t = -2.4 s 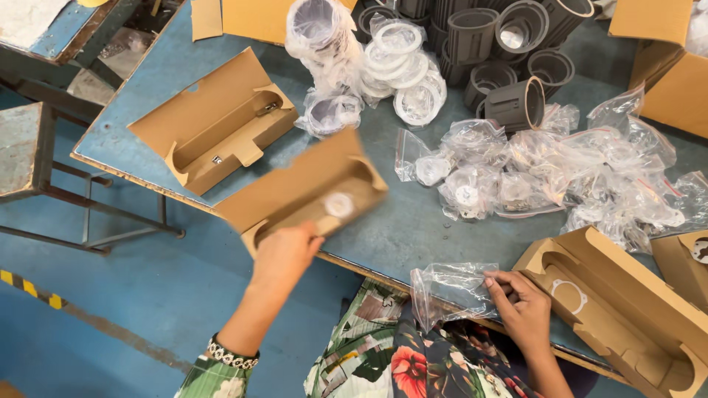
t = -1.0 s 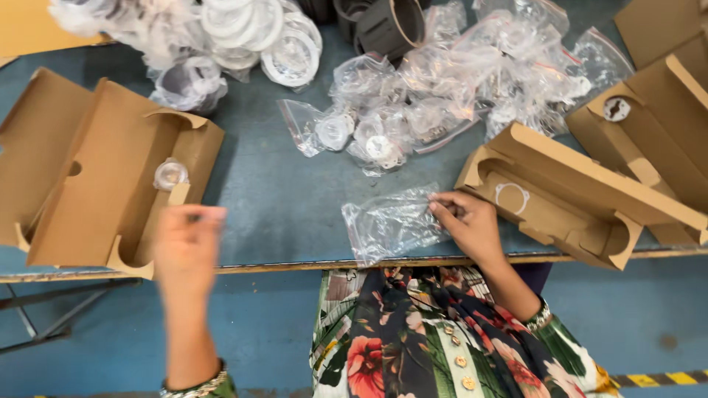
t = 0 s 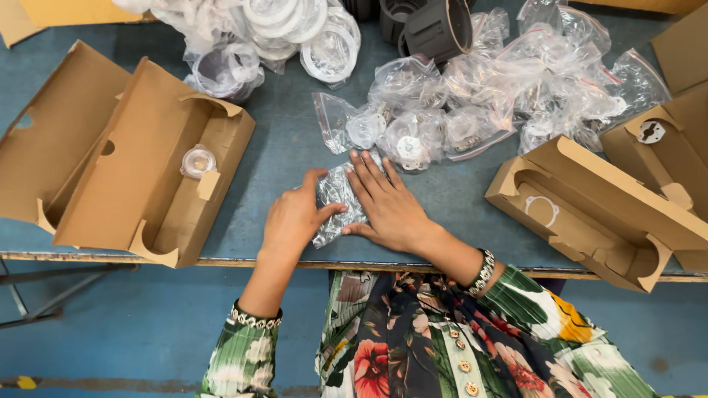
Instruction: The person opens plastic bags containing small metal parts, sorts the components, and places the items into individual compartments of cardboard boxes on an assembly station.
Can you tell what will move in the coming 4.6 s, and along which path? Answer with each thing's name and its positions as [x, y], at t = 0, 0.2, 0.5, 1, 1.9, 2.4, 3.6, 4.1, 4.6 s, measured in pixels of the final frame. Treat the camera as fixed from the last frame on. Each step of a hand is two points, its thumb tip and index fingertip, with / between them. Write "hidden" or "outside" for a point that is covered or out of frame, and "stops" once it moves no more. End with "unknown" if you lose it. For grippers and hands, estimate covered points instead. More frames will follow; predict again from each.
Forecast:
open cardboard box with clear lenses: [157, 166] [157, 166] [157, 166] [157, 166] [157, 166] [157, 166] [157, 166] [157, 166] [170, 183]
open cardboard box with thin white ring: [592, 212] [592, 212] [592, 212] [592, 212] [592, 212] [575, 202] [490, 160] [470, 141] [320, 186]
empty crinkled clear plastic bag: [341, 201] [335, 194] [331, 191] [336, 185] [329, 198] stops
plastic-wrapped grey ring: [225, 71] [225, 71] [225, 71] [225, 71] [225, 71] [225, 71] [240, 69] [264, 60] [264, 60]
left hand: [346, 207]/[320, 173] [343, 216]/[320, 185] [336, 214]/[313, 182] [322, 193]/[319, 190] [351, 186]/[348, 173] [395, 187]/[390, 172] [256, 96]/[208, 73] [279, 118]/[226, 80] [124, 237]/[95, 244]
right hand: [342, 232]/[349, 167] [346, 251]/[351, 184] [351, 247]/[354, 185] [619, 245]/[617, 236] outside [647, 238]/[654, 234] [574, 165]/[568, 162] [552, 150]/[550, 142] [388, 123]/[387, 122]

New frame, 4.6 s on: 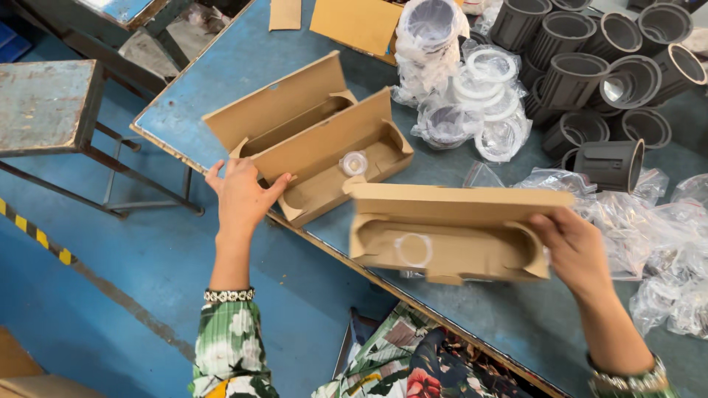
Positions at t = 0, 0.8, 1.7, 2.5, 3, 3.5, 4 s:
open cardboard box with metal clips: [282, 111] [256, 96] hidden hidden [263, 91] stops
open cardboard box with clear lenses: [332, 160] [308, 133] [290, 115] stops
open cardboard box with thin white ring: [454, 232] [358, 186] [389, 149] [354, 149] stops
open cardboard box with white disc: hidden hidden outside outside [609, 275] [442, 201] [416, 181]
empty crinkled clear plastic bag: [461, 245] [461, 245] [461, 245] [492, 236] [440, 239] [458, 251] [458, 251]
white slotted disc: outside outside outside outside [600, 290] [467, 198] [450, 204]
left hand: [288, 178]/[265, 170] [267, 164]/[240, 155] [379, 204]/[368, 200] [471, 259]/[474, 244] [468, 287]/[466, 266] [388, 282]/[383, 261] [405, 255]/[401, 227]
right hand: [535, 218]/[531, 218] [455, 173]/[460, 149] outside outside [698, 291]/[701, 274] [480, 157]/[469, 132] [463, 155]/[473, 129]

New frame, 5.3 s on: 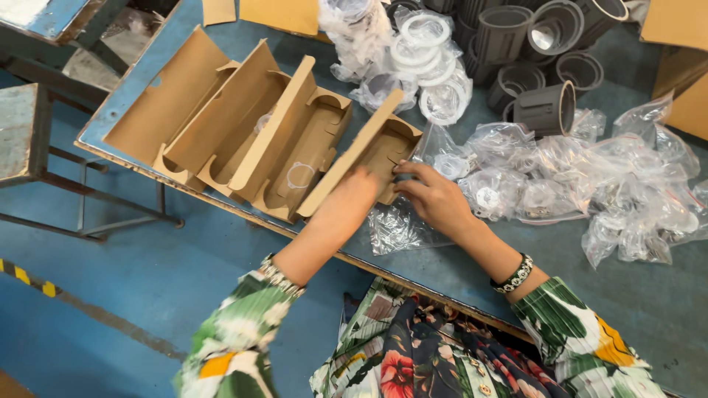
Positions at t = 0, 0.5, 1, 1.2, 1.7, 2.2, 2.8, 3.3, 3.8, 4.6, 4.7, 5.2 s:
open cardboard box with white disc: [363, 157] [358, 162] [361, 169] [359, 169] [372, 155] [390, 165] stops
small clear zip bag: [489, 193] [489, 193] [489, 193] [489, 193] [489, 193] [489, 193] [529, 222] [519, 253] [523, 262] [546, 260] stops
clear round plastic lens: hidden hidden hidden hidden hidden hidden hidden [511, 253] [509, 266] [520, 270] [522, 270] [529, 273]
white slotted disc: hidden hidden hidden hidden hidden [494, 197] [543, 227] [536, 270] [534, 280] [562, 270] [561, 277] [562, 284]
left hand: [361, 195]/[367, 188] [386, 142]/[385, 141] [357, 199]/[366, 189] [356, 198]/[362, 192] [363, 203]/[368, 199] [487, 289]/[487, 278] [482, 267]/[483, 265] [520, 260]/[508, 223] [514, 251]/[523, 230] [540, 240]/[543, 235] [542, 238]/[542, 236] [533, 223]/[533, 231]
right hand: [407, 195]/[398, 190] [406, 195]/[401, 192] [406, 195]/[399, 191] [406, 195]/[399, 190] [411, 188]/[402, 180] [517, 217]/[523, 200] [540, 243]/[535, 230] [554, 279]/[553, 268] [561, 268]/[561, 256] [589, 267]/[590, 262] [588, 266]/[588, 262] [615, 266]/[621, 242]

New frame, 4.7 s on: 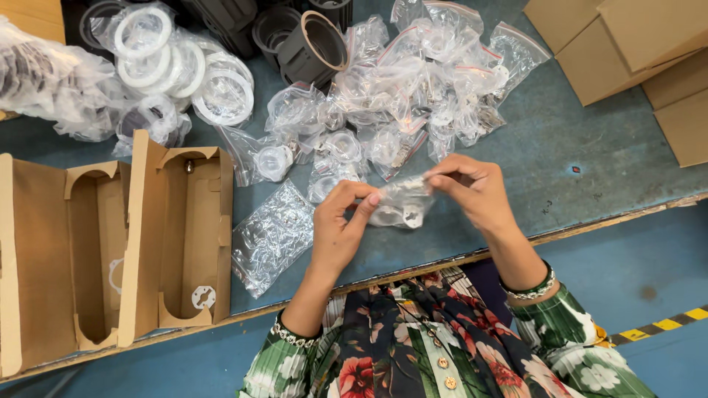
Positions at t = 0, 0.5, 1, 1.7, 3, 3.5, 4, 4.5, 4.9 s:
small clear zip bag: [400, 202] [402, 203] [392, 189] [395, 187] [398, 206] [393, 209] [393, 210] [394, 203] [394, 201]
clear round plastic lens: [387, 223] [391, 225] [385, 206] hidden hidden hidden hidden hidden [385, 199]
left hand: [375, 193]/[377, 189] [364, 179]/[371, 183] [373, 236]/[372, 216] [377, 192]/[376, 185] [401, 205]/[392, 199] [394, 208]/[386, 210] [383, 215]/[373, 211] [374, 218]/[364, 214] [354, 206]/[367, 197]
right hand: [432, 182]/[430, 178] [448, 171]/[441, 144] [411, 224]/[411, 207] [410, 181]/[410, 166] [407, 196]/[406, 201] [401, 214]/[399, 211] [413, 210]/[417, 211] [424, 209]/[432, 206] [421, 195]/[423, 178]

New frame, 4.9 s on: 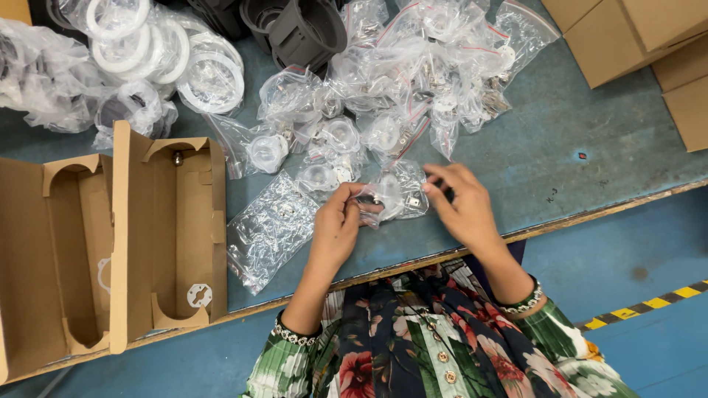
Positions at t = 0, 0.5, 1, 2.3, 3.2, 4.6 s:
small clear zip bag: [396, 193] [404, 188] [410, 175] [447, 169] [479, 134] [479, 134]
clear round plastic lens: [386, 192] [401, 197] [380, 205] [380, 205] [351, 201] hidden
white slotted disc: [414, 202] [394, 212] [374, 223] [374, 223] [346, 222] hidden
left hand: [354, 199]/[368, 190] [364, 202]/[355, 182] [359, 196]/[360, 187] [363, 196]/[363, 187] [359, 217]/[354, 193] [387, 210]/[386, 191]
right hand: [424, 187]/[426, 170] [429, 179]/[428, 175] [452, 168]/[438, 146] [454, 179]/[440, 165] [433, 202]/[443, 184] [397, 202]/[399, 195]

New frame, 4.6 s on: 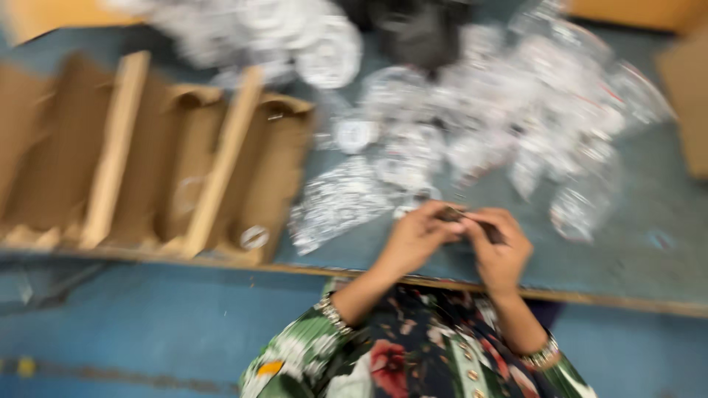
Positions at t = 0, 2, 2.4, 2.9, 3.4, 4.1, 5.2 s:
clear round plastic lens: hidden hidden [403, 186] [403, 186] [404, 183] [83, 248] [13, 192]
pair of metal spring clips: [454, 216] outside hidden hidden hidden hidden hidden
left hand: [453, 227]/[457, 209] outside [218, 291]/[206, 270] [391, 207]/[386, 189] [397, 201]/[385, 177] [82, 251]/[64, 234] [236, 241]/[223, 236]
right hand: [467, 222]/[471, 216] [438, 159]/[444, 152] [493, 194]/[498, 185] [479, 201]/[479, 192] [457, 212]/[458, 201] [441, 201]/[442, 198] [457, 210]/[459, 207]

